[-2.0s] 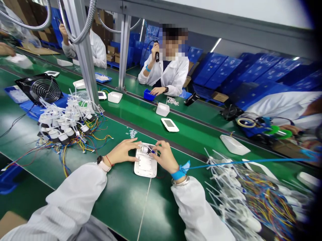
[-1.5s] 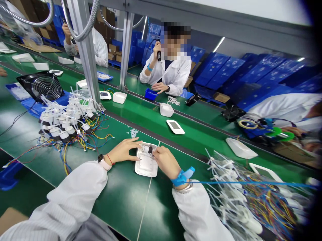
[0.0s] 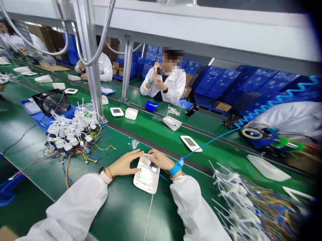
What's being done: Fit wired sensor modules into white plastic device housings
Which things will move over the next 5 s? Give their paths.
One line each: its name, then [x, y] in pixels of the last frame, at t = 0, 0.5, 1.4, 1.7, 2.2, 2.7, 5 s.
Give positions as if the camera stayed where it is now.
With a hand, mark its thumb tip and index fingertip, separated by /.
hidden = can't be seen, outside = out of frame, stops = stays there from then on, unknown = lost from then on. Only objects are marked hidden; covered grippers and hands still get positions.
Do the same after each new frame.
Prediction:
white plastic housing: [147, 175] [152, 122] [209, 139] stops
wired module with tubes: [149, 165] [153, 120] hidden hidden hidden hidden hidden
wired module with tubes: hidden hidden hidden hidden [88, 140] [121, 167] [180, 175]
left hand: [140, 170]/[146, 155] [131, 146]/[132, 140] [59, 135]/[59, 133] [78, 134]/[75, 133] [82, 135]/[82, 133] [119, 147]/[121, 142] unknown
right hand: [148, 157]/[147, 161] [155, 123]/[155, 126] [139, 142]/[139, 144] [140, 142]/[139, 144] [142, 142]/[141, 144] [160, 138]/[158, 138] [184, 164]/[177, 152]

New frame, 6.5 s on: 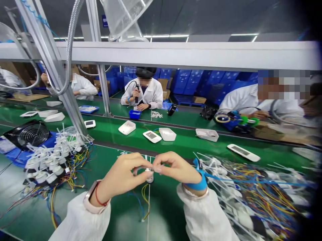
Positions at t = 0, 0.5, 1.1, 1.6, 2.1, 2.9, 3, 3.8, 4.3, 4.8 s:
wired module with tubes: [149, 176] [125, 174] [117, 188] [110, 207] [141, 186] [144, 169] [145, 173] [128, 185] [120, 186] [114, 192]
white plastic housing: [127, 127] [127, 127] [137, 134] [143, 178] stops
left hand: [149, 172]/[154, 169] [128, 172]/[132, 167] [120, 184]/[116, 186] [109, 212]/[112, 206] [133, 177]/[129, 177] [132, 166]/[133, 166] [131, 167]/[133, 168] [114, 171]/[117, 174] [111, 170]/[112, 174] [116, 175]/[117, 176]
right hand: [155, 167]/[154, 171] [135, 132]/[136, 137] [143, 140]/[143, 144] [149, 180]/[152, 186] [145, 192]/[142, 191] [151, 169]/[153, 170] [152, 172]/[153, 174] [139, 186]/[142, 189] [136, 187]/[139, 189] [113, 205]/[115, 194]

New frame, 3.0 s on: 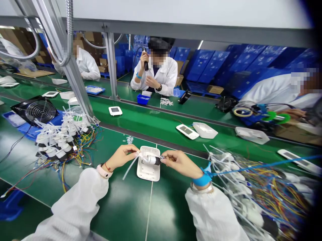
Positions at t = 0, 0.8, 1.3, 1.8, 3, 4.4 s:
wired module with tubes: [152, 160] [135, 170] [127, 170] [121, 175] [135, 175] [139, 171]
left hand: [139, 153]/[140, 154] [121, 156]/[124, 158] [119, 154]/[119, 158] [123, 159]/[124, 160] [136, 179]/[132, 179] [134, 172]/[131, 176]
right hand: [160, 160]/[161, 162] [146, 172]/[149, 175] [143, 173]/[146, 175] [120, 186]/[121, 176] [134, 173]/[136, 175] [138, 169]/[139, 175]

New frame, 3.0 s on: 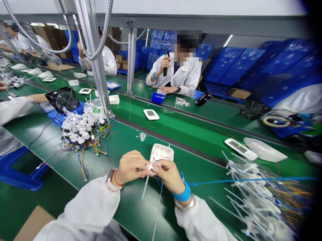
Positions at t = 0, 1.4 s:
left hand: [154, 172]/[149, 172] [151, 166]/[149, 169]

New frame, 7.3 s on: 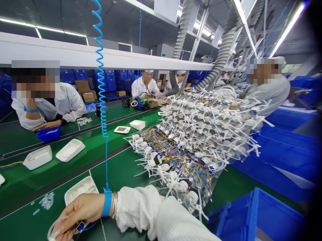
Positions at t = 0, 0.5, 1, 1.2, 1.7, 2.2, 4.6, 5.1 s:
wired module with tubes: [56, 234] outside [50, 216] [77, 148] [122, 136] stops
white plastic housing: [81, 193] [81, 193] [81, 193] [81, 193] [81, 193] [81, 193] [76, 210] outside
white plastic housing: [70, 150] [70, 150] [70, 150] [70, 150] [70, 150] [70, 150] [100, 185] [82, 215]
right hand: [62, 234]/[53, 236] [50, 233]/[48, 230] [60, 188]/[61, 190] [90, 140]/[92, 137] [112, 129]/[112, 130] [92, 154]/[93, 156] [114, 182]/[121, 189] [100, 206]/[113, 206]

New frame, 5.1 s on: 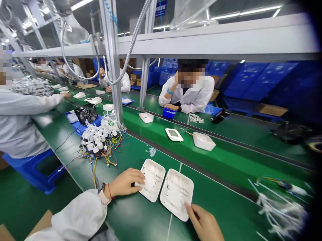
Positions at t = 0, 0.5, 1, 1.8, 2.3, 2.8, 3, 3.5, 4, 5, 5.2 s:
wired module with tubes: hidden [99, 143] [104, 146] [119, 161] [120, 164] [121, 161] [143, 164] [211, 197] [200, 196] [189, 182] [185, 179]
left hand: [141, 186]/[145, 185] [100, 137]/[96, 134] [102, 138]/[102, 135] [122, 157]/[127, 155] [124, 154]/[125, 152] [126, 152]/[125, 150] [148, 156]/[149, 154] [224, 187]/[231, 187] [213, 183]/[216, 184] [207, 164]/[202, 164] [209, 165]/[200, 165]

